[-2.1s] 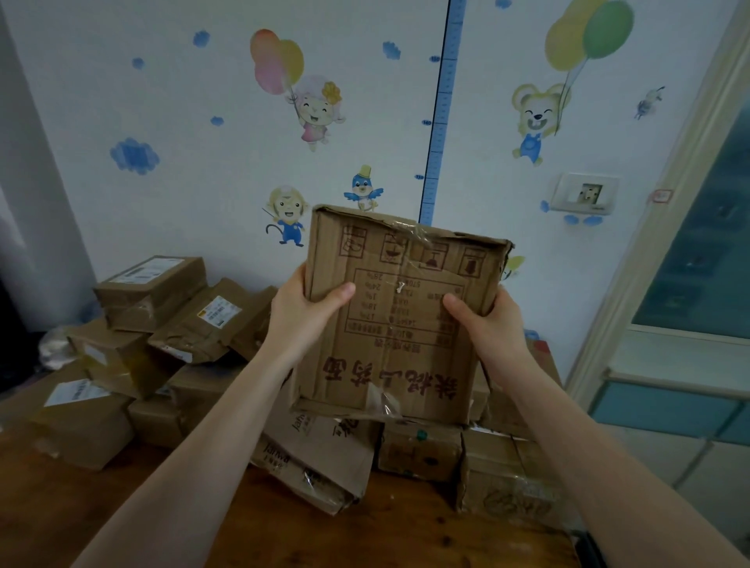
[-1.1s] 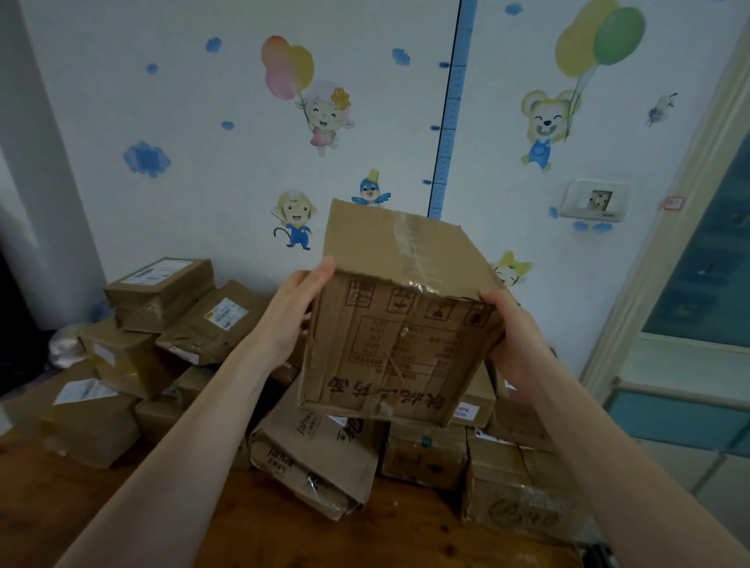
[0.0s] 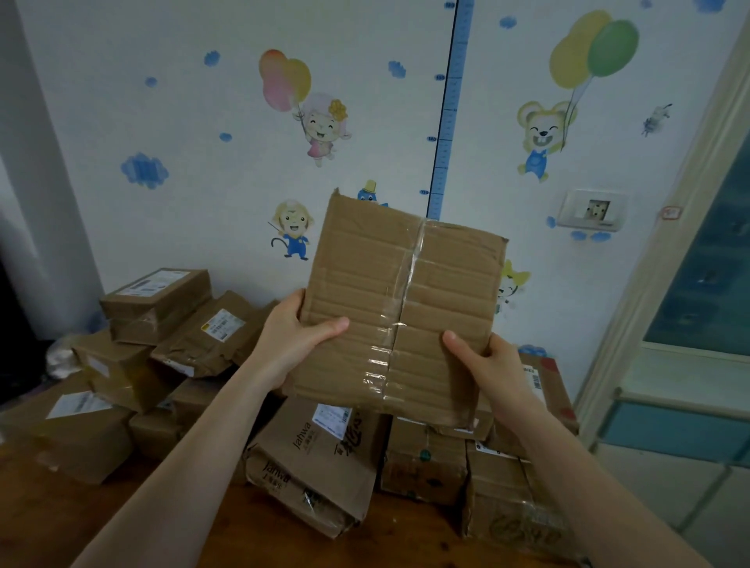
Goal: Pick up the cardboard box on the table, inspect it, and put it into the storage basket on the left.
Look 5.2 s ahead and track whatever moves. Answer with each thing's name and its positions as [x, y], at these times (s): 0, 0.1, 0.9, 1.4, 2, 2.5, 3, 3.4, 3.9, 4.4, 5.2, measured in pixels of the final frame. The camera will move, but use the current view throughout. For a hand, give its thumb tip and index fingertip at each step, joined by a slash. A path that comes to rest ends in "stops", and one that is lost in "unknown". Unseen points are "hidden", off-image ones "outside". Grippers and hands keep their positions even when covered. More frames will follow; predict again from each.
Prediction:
brown cardboard box with red print: [398, 312] [394, 320] [411, 327] [374, 320] [333, 325] [325, 307] [341, 292] [353, 288] [354, 319] [350, 326] [357, 350]
left hand: [351, 315]/[333, 293] [353, 307]/[322, 290] [357, 313]/[341, 302] [321, 306]/[307, 290] [289, 318]/[270, 290] [255, 266]/[277, 291] [292, 313]/[281, 297] [304, 313]/[284, 298] [306, 312]/[298, 295] [292, 294]/[293, 297] [316, 296]/[300, 285]
right hand: [443, 333]/[455, 328] [440, 340]/[450, 331] [450, 332]/[470, 323] [420, 326]/[443, 311] [410, 288]/[415, 311] [396, 338]/[400, 332] [392, 329]/[404, 324] [400, 318]/[415, 328] [402, 319]/[418, 317] [410, 321]/[416, 318] [414, 299]/[430, 299]

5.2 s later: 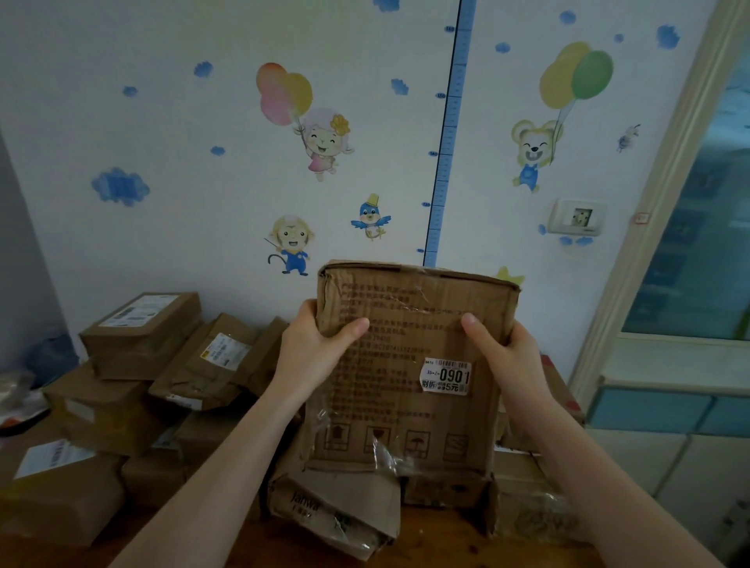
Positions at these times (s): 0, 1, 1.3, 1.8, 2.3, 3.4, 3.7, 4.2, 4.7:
brown cardboard box with red print: [410, 369] [421, 395] [418, 395] [416, 395] [416, 386] [418, 324] [423, 322] [411, 320] [414, 324]
left hand: [365, 317]/[342, 307] [353, 312]/[352, 293] [350, 313]/[346, 298] [342, 312]/[339, 301] [360, 324]/[338, 288] [351, 311]/[359, 295] [355, 323]/[368, 297] [356, 299]/[347, 297] [335, 317]/[326, 330]
right hand: [467, 314]/[473, 312] [487, 319]/[483, 324] [482, 319]/[478, 324] [476, 328]/[475, 325] [474, 338]/[482, 322] [496, 334]/[497, 332] [493, 342]/[502, 336] [495, 352]/[496, 348] [507, 365]/[496, 362]

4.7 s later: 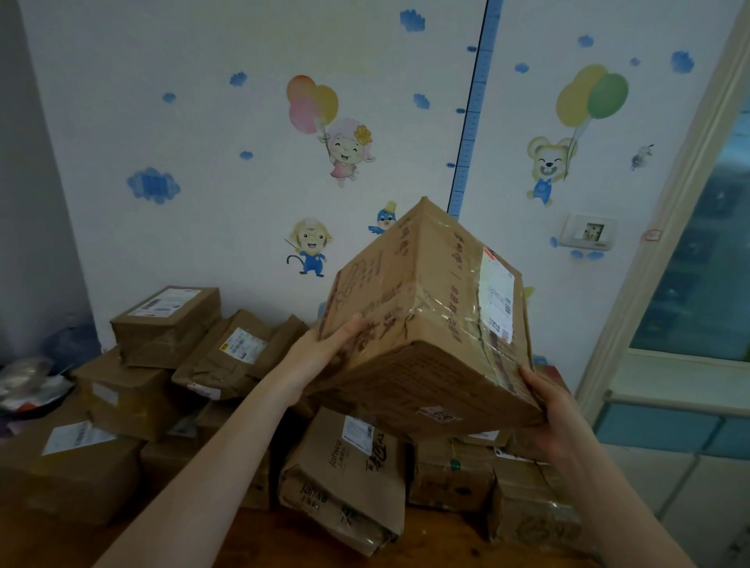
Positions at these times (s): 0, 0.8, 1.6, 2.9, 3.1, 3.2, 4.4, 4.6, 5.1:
brown cardboard box with red print: [428, 326] [415, 354] [405, 368] [422, 397] [418, 422] [423, 417] [561, 473] [654, 519] outside
left hand: [355, 314]/[344, 327] [354, 322]/[350, 331] [355, 312]/[334, 335] [340, 340]/[349, 336] [349, 343]/[363, 344] [355, 358]/[369, 346] [491, 409]/[479, 383] [558, 427]/[568, 419] [748, 533]/outside
right hand: [516, 368]/[505, 366] [503, 342]/[476, 359] [498, 380]/[498, 371] [522, 353]/[495, 366] [525, 375]/[506, 388] [533, 394]/[519, 404] [692, 468]/[636, 471] outside/[746, 530] outside

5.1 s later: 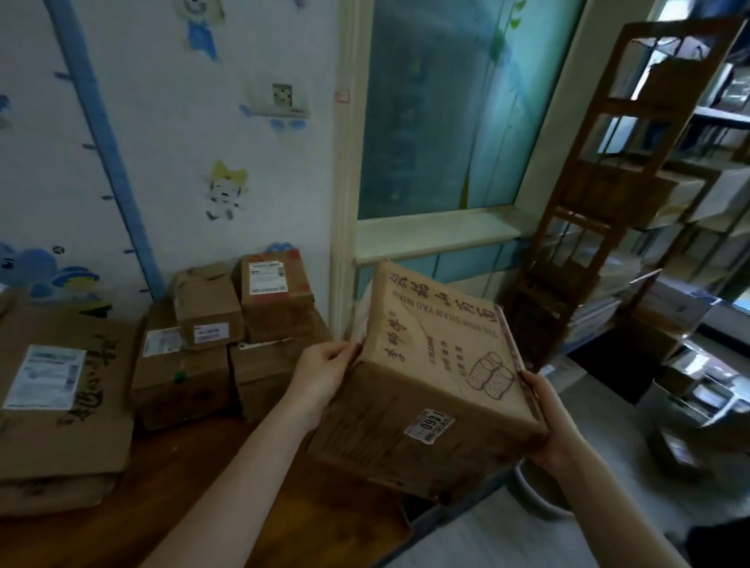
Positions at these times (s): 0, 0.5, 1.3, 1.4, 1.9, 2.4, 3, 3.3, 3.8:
brown cardboard box with red print: [428, 381] [469, 354] [473, 341] [469, 342] [433, 344] [418, 364] [403, 398] [392, 416] [381, 435]
left hand: [356, 339]/[372, 347] [437, 307]/[433, 333] [432, 322]/[434, 333] [428, 329]/[433, 336] [404, 344]/[397, 349] [392, 364]/[385, 369] [378, 407]/[363, 414] [369, 428]/[356, 436] [366, 454]/[356, 463]
right hand: [516, 370]/[490, 380] [539, 349]/[517, 357] [522, 346]/[517, 360] [515, 349]/[512, 357] [477, 337]/[464, 349] [455, 367]/[451, 376] [437, 398]/[435, 404] [427, 424]/[426, 425] [402, 442]/[402, 450]

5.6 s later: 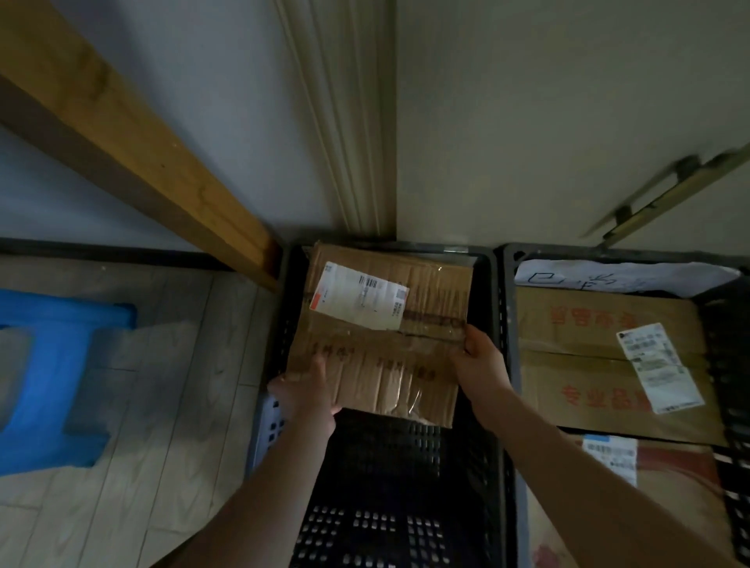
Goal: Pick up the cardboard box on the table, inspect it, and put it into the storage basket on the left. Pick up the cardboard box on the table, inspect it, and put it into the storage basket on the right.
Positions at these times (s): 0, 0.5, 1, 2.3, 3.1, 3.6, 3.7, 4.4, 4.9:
right hand: [452, 349]/[441, 324] [436, 362]/[439, 351] [434, 378]/[442, 385] unknown

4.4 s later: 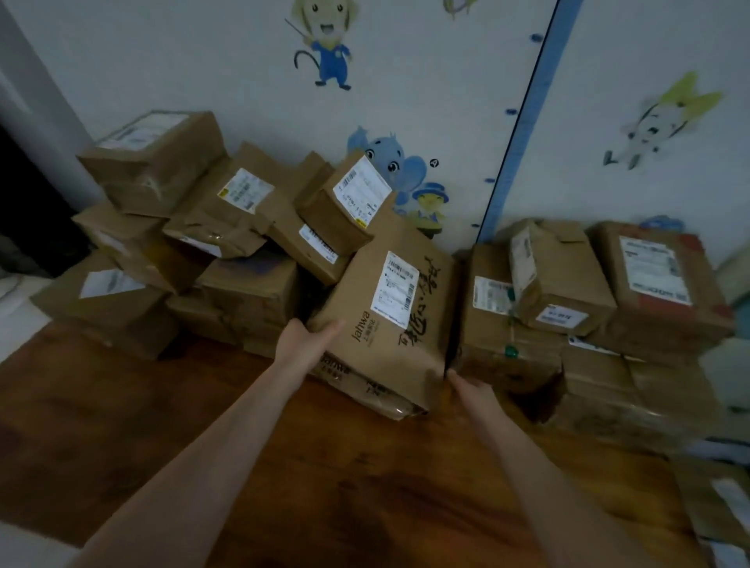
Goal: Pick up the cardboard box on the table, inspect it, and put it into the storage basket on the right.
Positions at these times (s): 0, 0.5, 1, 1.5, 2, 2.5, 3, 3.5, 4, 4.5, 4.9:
flat crumpled Jahwa cardboard box: [387, 314] [383, 316] [395, 306] [454, 283] [464, 285] [492, 307] [517, 290] [555, 189] [563, 165] [554, 179] [550, 177]
left hand: [342, 317]/[307, 320] [338, 312]/[316, 319] [329, 314]/[310, 322] [392, 321]/[378, 308] [414, 295]/[399, 283] [429, 269]/[432, 253] [468, 185]/[446, 155] [490, 123]/[437, 81] [509, 27]/[451, 109] [492, 178]/[436, 146] [479, 131]/[417, 126]
right hand: [447, 368]/[449, 381] [434, 376]/[441, 382] [455, 348]/[465, 346] [532, 346]/[539, 343] [551, 328]/[556, 313] [607, 288]/[603, 263] [678, 237]/[675, 194] outside outside [670, 201]/[709, 183] [685, 186]/[699, 172]

